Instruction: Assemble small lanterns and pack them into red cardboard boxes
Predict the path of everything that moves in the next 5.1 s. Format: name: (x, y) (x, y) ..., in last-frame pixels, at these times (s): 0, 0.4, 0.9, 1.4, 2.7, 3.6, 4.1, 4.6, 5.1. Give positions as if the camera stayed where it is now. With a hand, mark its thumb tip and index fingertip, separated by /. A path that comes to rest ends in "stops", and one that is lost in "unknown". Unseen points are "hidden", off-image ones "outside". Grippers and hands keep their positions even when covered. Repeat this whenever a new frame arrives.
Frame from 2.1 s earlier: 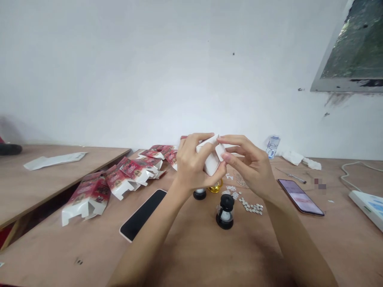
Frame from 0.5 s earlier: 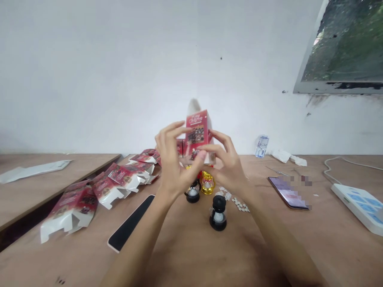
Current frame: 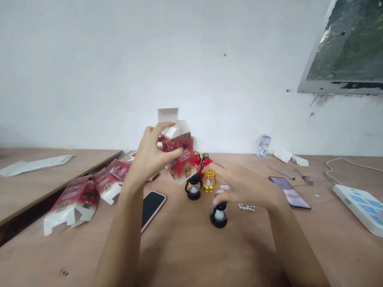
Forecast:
red cardboard box: (179, 153) (179, 146) (182, 151) (195, 196) (201, 207) (212, 184) stops
small black lantern: (219, 212) (218, 212) (215, 191) (245, 159) (229, 173) (223, 160) stops
left hand: (180, 149)/(175, 126) (182, 147)/(161, 121) (187, 155)/(171, 129) (197, 200)/(206, 164) (210, 205)/(214, 168) (215, 185)/(213, 152) (214, 185)/(214, 153) (214, 185)/(216, 153) (215, 184)/(208, 154)
right hand: (213, 201)/(203, 178) (225, 204)/(214, 201) (233, 178)/(228, 189) (257, 149)/(272, 164) (259, 169)/(253, 175) (234, 155)/(230, 149) (235, 145)/(230, 140) (226, 151)/(219, 148) (217, 167)/(213, 152)

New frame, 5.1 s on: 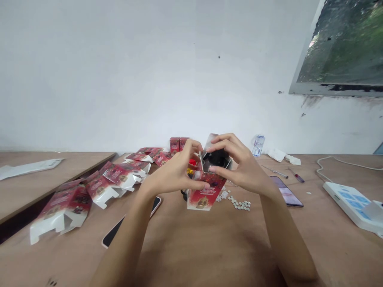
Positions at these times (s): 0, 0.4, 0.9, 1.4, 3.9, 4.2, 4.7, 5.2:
red cardboard box: (207, 184) (207, 187) (206, 189) (205, 181) (193, 145) stops
small black lantern: (216, 162) (216, 165) (214, 171) hidden hidden hidden hidden hidden
left hand: (209, 185)/(203, 155) (211, 190)/(205, 158) (210, 191)/(206, 160) (207, 181)/(217, 159) unknown
right hand: (211, 168)/(207, 153) (212, 174)/(209, 160) (218, 167)/(209, 166) (222, 155)/(232, 122) (197, 142)/(194, 134) (214, 172)/(207, 163) (230, 201)/(223, 198) (238, 197)/(233, 193)

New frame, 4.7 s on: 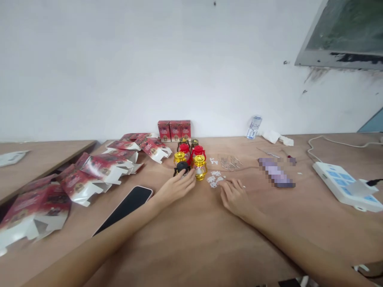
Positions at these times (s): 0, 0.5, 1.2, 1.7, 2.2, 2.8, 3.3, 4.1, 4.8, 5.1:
small black lantern: (181, 170) (177, 174) (201, 206) (192, 203) (195, 205) (199, 208) (200, 210) (202, 211) (203, 211) (200, 207)
silver button battery: hidden hidden hidden hidden (217, 195) (214, 205) (212, 211) (210, 210) (210, 209) hidden
left hand: (185, 186)/(198, 184) (184, 186)/(191, 187) (206, 210)/(202, 195) (200, 204)/(196, 193) (201, 207)/(200, 196) (204, 209)/(204, 200) (206, 209)/(207, 202) (207, 209)/(209, 203) (207, 209)/(210, 202) (204, 207)/(204, 198)
right hand: (225, 188)/(218, 185) (233, 183)/(228, 179) (227, 185)/(224, 183) (226, 186)/(221, 185) (216, 195)/(219, 190) (220, 208)/(212, 204) (219, 212)/(211, 215) (216, 213)/(209, 216) (216, 212)/(211, 212) (227, 188)/(223, 188)

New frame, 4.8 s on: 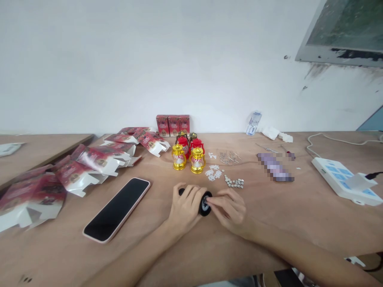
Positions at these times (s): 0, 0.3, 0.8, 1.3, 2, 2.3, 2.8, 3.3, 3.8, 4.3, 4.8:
silver button battery: hidden hidden hidden hidden hidden hidden hidden hidden (215, 186) (207, 201) (207, 203)
left hand: (204, 200)/(207, 193) (201, 198)/(201, 189) (199, 199)/(198, 190) (199, 200)/(199, 191) (198, 199)/(199, 191) (198, 199)/(199, 191) (198, 199)/(200, 191) (199, 200)/(200, 191) (201, 199)/(201, 191) (205, 201)/(205, 193) (205, 201)/(205, 194)
right hand: (213, 203)/(208, 202) (224, 181)/(220, 180) (228, 179)/(227, 181) (226, 178)/(226, 179) (224, 178)/(223, 181) (224, 178)/(222, 182) (222, 176)/(222, 179) (223, 175)/(224, 178) (219, 189)/(216, 188) (210, 204)/(206, 203) (210, 201)/(210, 205)

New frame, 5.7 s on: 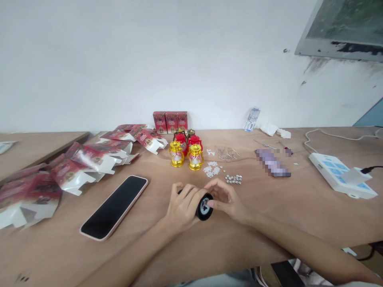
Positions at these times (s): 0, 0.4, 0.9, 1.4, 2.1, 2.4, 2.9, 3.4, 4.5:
small black lantern: (200, 204) (201, 205) (191, 191) (188, 187) (195, 192) (198, 196) stops
white battery cover: hidden hidden hidden (211, 180) (210, 189) (210, 191) (204, 194) (205, 192) (205, 197)
left hand: (205, 201)/(206, 194) (204, 202)/(207, 195) (198, 190)/(192, 181) (197, 189)/(188, 175) (202, 195)/(197, 180) (202, 201)/(201, 184) (205, 199)/(203, 184) (204, 198)/(202, 184) (207, 201)/(203, 187)
right hand: (208, 206)/(207, 192) (208, 207)/(207, 193) (220, 179)/(212, 172) (213, 180)/(208, 176) (211, 197)/(210, 191) (211, 198)/(208, 193) (214, 201)/(205, 201) (212, 199)/(204, 197) (213, 205)/(207, 203)

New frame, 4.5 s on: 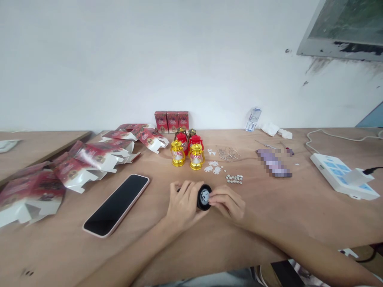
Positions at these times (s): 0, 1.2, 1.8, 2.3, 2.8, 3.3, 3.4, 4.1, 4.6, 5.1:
white battery cover: (206, 196) (205, 199) (207, 202) (206, 202) (205, 200) (205, 202) (206, 202) (201, 198) (196, 197) (196, 197)
small white plastic tab: hidden hidden hidden hidden hidden hidden hidden (211, 148) (201, 189) (198, 193)
left hand: (208, 200)/(204, 186) (208, 202)/(206, 188) (214, 211)/(205, 188) (209, 205)/(204, 190) (212, 207)/(204, 187) (207, 203)/(206, 188) (207, 203)/(205, 188) (204, 201)/(201, 185) (202, 199)/(197, 184) (201, 199)/(196, 185)
right hand: (214, 204)/(208, 202) (208, 202)/(208, 202) (205, 224)/(206, 200) (203, 220)/(206, 202) (205, 219)/(204, 202) (216, 154)/(215, 156) (215, 152)/(214, 153) (209, 150)/(209, 151) (203, 188)/(203, 190) (203, 191)/(200, 193)

